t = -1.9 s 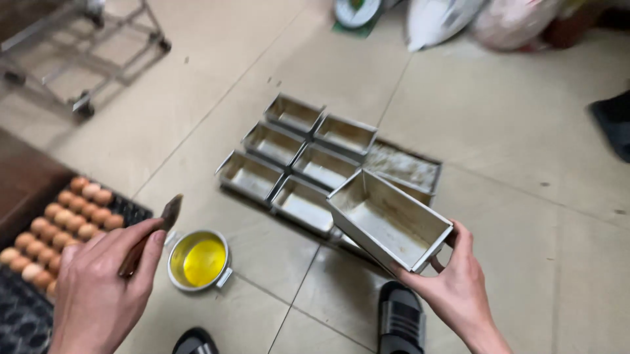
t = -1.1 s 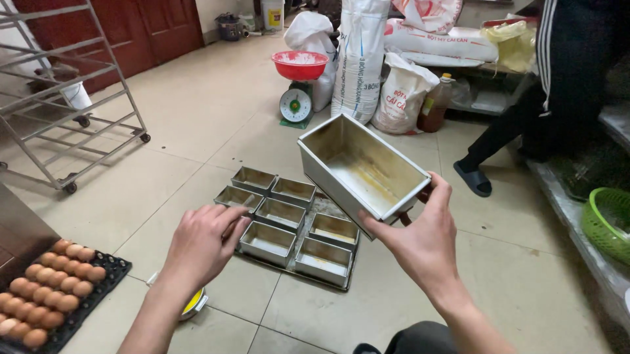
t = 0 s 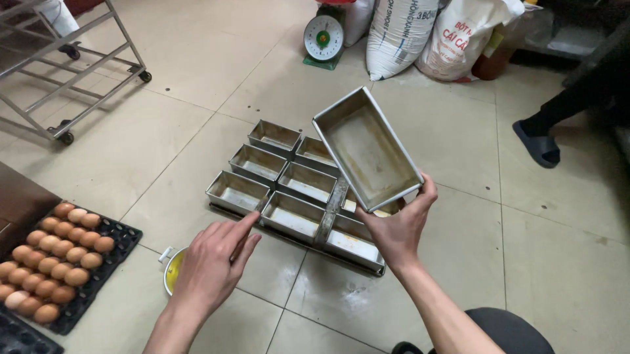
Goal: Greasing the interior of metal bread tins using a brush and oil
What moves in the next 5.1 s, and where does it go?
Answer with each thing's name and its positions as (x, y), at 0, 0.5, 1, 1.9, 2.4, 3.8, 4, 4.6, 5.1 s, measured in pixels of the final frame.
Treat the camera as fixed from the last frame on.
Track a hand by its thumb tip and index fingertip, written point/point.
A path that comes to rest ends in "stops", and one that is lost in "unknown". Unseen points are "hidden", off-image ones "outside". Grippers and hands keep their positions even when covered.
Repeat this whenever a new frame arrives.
metal loaf tin: (367, 149) (355, 173) (333, 202) (332, 207) (339, 208) (299, 223) (287, 233) (285, 228) (321, 214)
wooden-handled pastry brush: (237, 244) (236, 244) (257, 309) (357, 309) (354, 307) (317, 308) (323, 314) (319, 313) (332, 311)
left hand: (259, 240)/(258, 213) (243, 272)/(244, 252) (263, 320)/(274, 300) (382, 343)/(353, 326) (376, 338)/(353, 318) (331, 296)/(321, 312) (335, 298)/(321, 315) (334, 289)/(319, 304) (345, 308)/(328, 322)
right hand: (356, 203)/(421, 173) (344, 231)/(413, 196) (312, 257)/(381, 225) (376, 256)/(373, 238) (383, 279)/(381, 247) (339, 270)/(364, 256) (337, 283)/(360, 265) (337, 278)/(358, 263) (387, 244)/(373, 236)

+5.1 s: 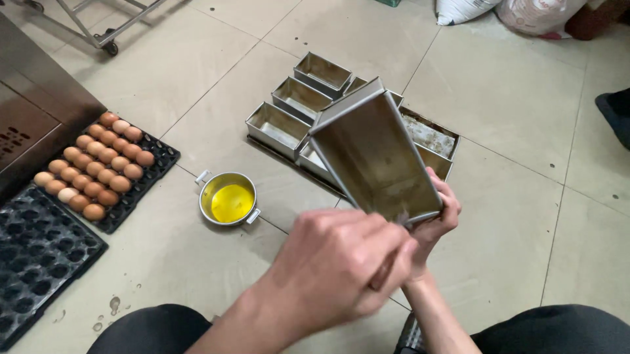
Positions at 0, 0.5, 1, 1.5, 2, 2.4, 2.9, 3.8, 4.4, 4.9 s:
metal loaf tin: (374, 154) (349, 152) (388, 151) (393, 142) (348, 156) (334, 162) (378, 147) (370, 203) (384, 150) (371, 148)
wooden-handled pastry brush: (394, 246) (378, 214) (404, 242) (388, 213) (373, 224) (354, 230) (273, 169) (183, 197) (226, 198) (221, 191)
left hand: (410, 244)/(385, 256) (414, 236)/(390, 231) (427, 280)/(407, 266) (410, 236)/(393, 226) (393, 238)/(369, 238) (375, 218)/(365, 230) (264, 153)/(284, 156) (202, 191)/(202, 190) (233, 189)/(235, 196) (227, 185)/(228, 189)
right hand: (445, 197)/(429, 186) (399, 207)/(420, 203) (461, 223)/(440, 192) (456, 193)/(435, 189) (395, 204)/(418, 202) (362, 218)/(405, 203) (364, 203)/(434, 169) (382, 236)/(423, 190) (396, 181)/(433, 136) (386, 180)/(418, 129)

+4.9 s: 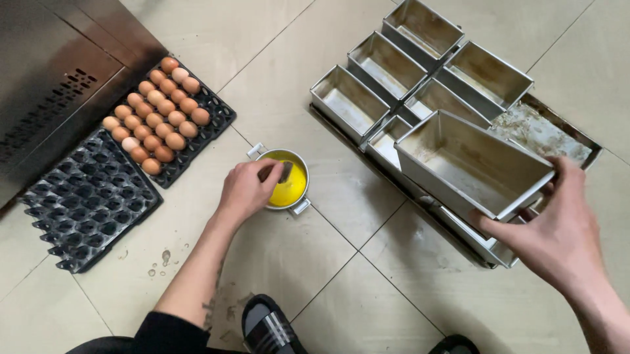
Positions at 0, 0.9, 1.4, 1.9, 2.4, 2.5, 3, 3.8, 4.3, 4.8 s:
metal loaf tin: (471, 168) (448, 173) (445, 176) (415, 213) (367, 215) (370, 214) (398, 199) (381, 212) (407, 199) (404, 196)
wooden-handled pastry brush: (274, 172) (263, 180) (272, 173) (397, 260) (383, 263) (397, 274) (402, 288) (387, 260) (378, 247) (384, 270)
left hand: (281, 167)/(282, 169) (264, 174)/(266, 178) (281, 165)/(283, 172) (410, 283)/(423, 265) (399, 284)/(384, 274) (405, 303)/(392, 291) (411, 316)/(400, 298) (392, 280)/(381, 277) (390, 268)/(385, 257) (394, 298)/(369, 297)
right hand: (481, 220)/(554, 156) (457, 228)/(524, 153) (458, 235)/(515, 153) (443, 271)/(482, 208) (403, 278)/(430, 222) (407, 282)/(437, 227) (426, 254)/(464, 207) (421, 267)/(456, 229) (440, 262)/(486, 213) (435, 248)/(480, 208)

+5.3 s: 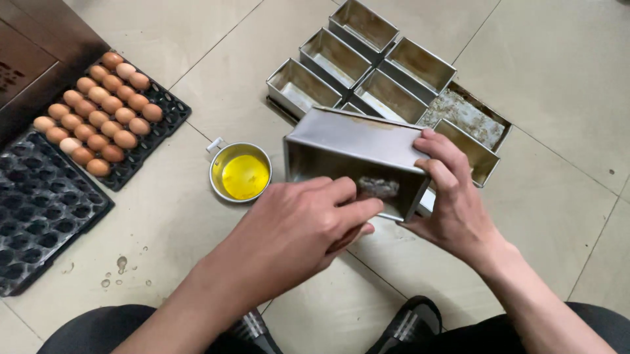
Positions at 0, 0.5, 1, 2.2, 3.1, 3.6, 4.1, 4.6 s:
metal loaf tin: (356, 160) (346, 165) (373, 156) (386, 153) (366, 165) (362, 173) (354, 184) (347, 192)
wooden-handled pastry brush: (359, 205) (368, 222) (353, 229) (221, 164) (222, 159) (280, 196) (300, 230) (304, 209)
left hand: (365, 222)/(362, 217) (379, 246)/(373, 232) (367, 251)/(362, 238) (226, 157)/(226, 158) (224, 172)/(225, 161) (289, 210)/(304, 188) (314, 242)/(319, 235) (314, 218)/(315, 219)
right hand: (387, 207)/(420, 165) (383, 211)/(410, 169) (401, 200)/(430, 154) (407, 208)/(440, 134) (387, 211)/(417, 144) (395, 215)/(403, 147) (394, 228)/(402, 173) (383, 240)/(405, 179)

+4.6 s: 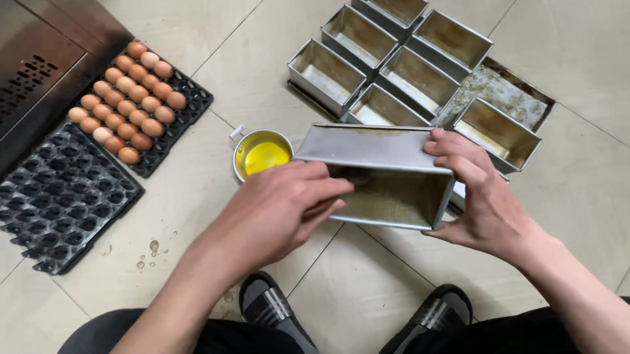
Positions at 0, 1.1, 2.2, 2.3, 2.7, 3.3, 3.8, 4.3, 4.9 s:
metal loaf tin: (376, 175) (375, 167) (376, 159) (368, 161) (377, 160) (375, 160) (375, 166) (370, 168) (392, 154)
wooden-handled pastry brush: (333, 193) (332, 205) (336, 191) (337, 207) (340, 193) (338, 189) (332, 196) (338, 200) (334, 201)
left hand: (342, 201)/(344, 203) (346, 210)/(326, 220) (350, 201)/(333, 209) (341, 196)/(331, 202) (357, 196)/(340, 202) (352, 197)/(342, 193) (342, 200)/(330, 200) (346, 193)/(328, 201) (346, 218)/(352, 201)
right hand: (414, 225)/(440, 161) (411, 209)/(428, 151) (412, 202)/(436, 153) (407, 202)/(425, 159) (414, 201)/(430, 152) (419, 208)/(437, 148) (417, 210)/(437, 158) (411, 211)/(430, 164) (425, 199)/(462, 146)

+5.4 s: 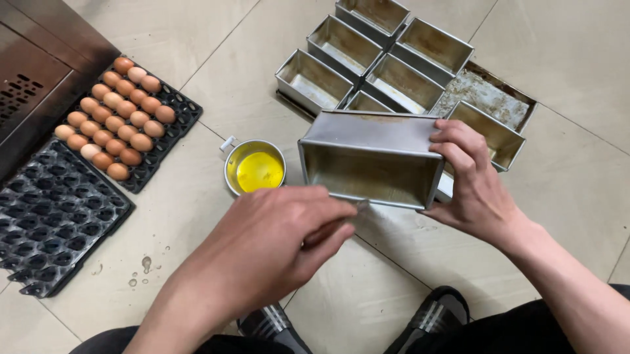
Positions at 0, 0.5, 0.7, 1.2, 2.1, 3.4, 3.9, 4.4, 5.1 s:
metal loaf tin: (372, 158) (353, 169) (352, 168) (362, 168) (351, 172) (386, 167) (380, 200) (376, 197) (376, 183)
wooden-handled pastry brush: (337, 219) (364, 211) (382, 242) (331, 204) (365, 214) (230, 185) (259, 172) (246, 163) (239, 185)
left hand: (353, 231)/(355, 221) (379, 224)/(373, 216) (392, 264)/(371, 270) (348, 219)/(345, 209) (379, 233)/(370, 222) (238, 180)/(239, 177) (263, 165)/(265, 172) (247, 157)/(250, 158) (249, 179)/(252, 180)
right hand: (408, 198)/(433, 147) (392, 213)/(413, 155) (395, 211)/(416, 150) (403, 216)/(435, 154) (396, 210)/(414, 163) (420, 214)/(446, 142) (420, 232)/(407, 163) (414, 229)/(403, 160) (414, 218)/(413, 145)

